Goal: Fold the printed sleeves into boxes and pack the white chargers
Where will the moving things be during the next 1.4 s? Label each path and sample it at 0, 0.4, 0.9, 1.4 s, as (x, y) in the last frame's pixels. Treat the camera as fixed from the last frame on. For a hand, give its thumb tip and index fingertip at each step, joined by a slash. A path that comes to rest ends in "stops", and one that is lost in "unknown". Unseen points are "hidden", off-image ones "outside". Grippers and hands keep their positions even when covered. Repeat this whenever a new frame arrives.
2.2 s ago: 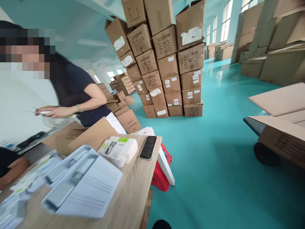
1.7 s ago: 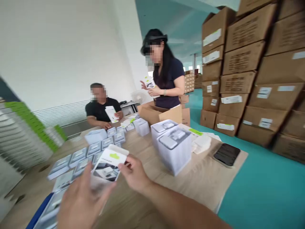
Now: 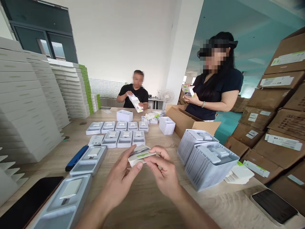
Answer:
left hand: (138, 162)/(135, 147) (135, 160)/(137, 154) stops
right hand: (150, 161)/(144, 160) (154, 157)/(150, 154) stops

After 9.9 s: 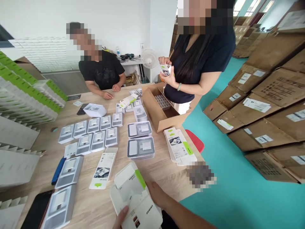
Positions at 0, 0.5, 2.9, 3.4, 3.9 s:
bundle of flat printed sleeves: hidden (170, 199) (172, 193) (172, 190) (173, 189)

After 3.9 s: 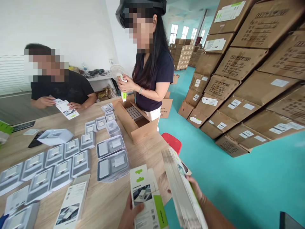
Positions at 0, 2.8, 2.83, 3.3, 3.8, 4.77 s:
white and green printed box sleeve: (71, 205) (71, 205) (71, 205) (71, 205) (71, 205) outside
bundle of flat printed sleeves: (147, 200) (148, 150) stops

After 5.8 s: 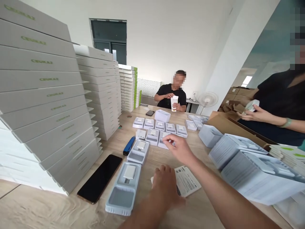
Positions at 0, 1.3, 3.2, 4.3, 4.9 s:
white and green printed box sleeve: (185, 181) (182, 181) (188, 170) (174, 162) (188, 205)
plastic tray with white charger: (177, 140) (177, 140) hidden (206, 151) (203, 154)
left hand: (186, 205)/(173, 177) (176, 180)/(171, 171) (177, 180)/(185, 154) (176, 171)/(174, 152) (183, 217)/(192, 183)
right hand: (164, 141)/(162, 143) (142, 128)/(143, 131) (198, 200)/(188, 169) (216, 171)/(222, 153) (212, 172)/(216, 156)

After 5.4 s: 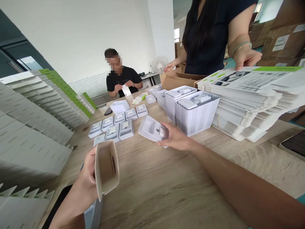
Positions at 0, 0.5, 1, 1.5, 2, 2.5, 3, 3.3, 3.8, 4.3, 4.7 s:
white and green printed box sleeve: (142, 165) (127, 157) (133, 157) (141, 169) (144, 182) (138, 187) (147, 162) (147, 162) (137, 157) (136, 156) (143, 152)
plastic tray with white charger: (153, 129) (151, 147) hidden hidden hidden hidden hidden hidden hidden hidden hidden
right hand: (158, 144)/(158, 124) (160, 159)/(150, 137) (147, 151)/(138, 144) (146, 146)/(148, 127) (151, 137)/(148, 142) (147, 146)/(151, 153) (146, 149)/(148, 148) (144, 150)/(147, 150) (143, 151)/(137, 145) (141, 157)/(132, 146) (147, 159)/(139, 141)

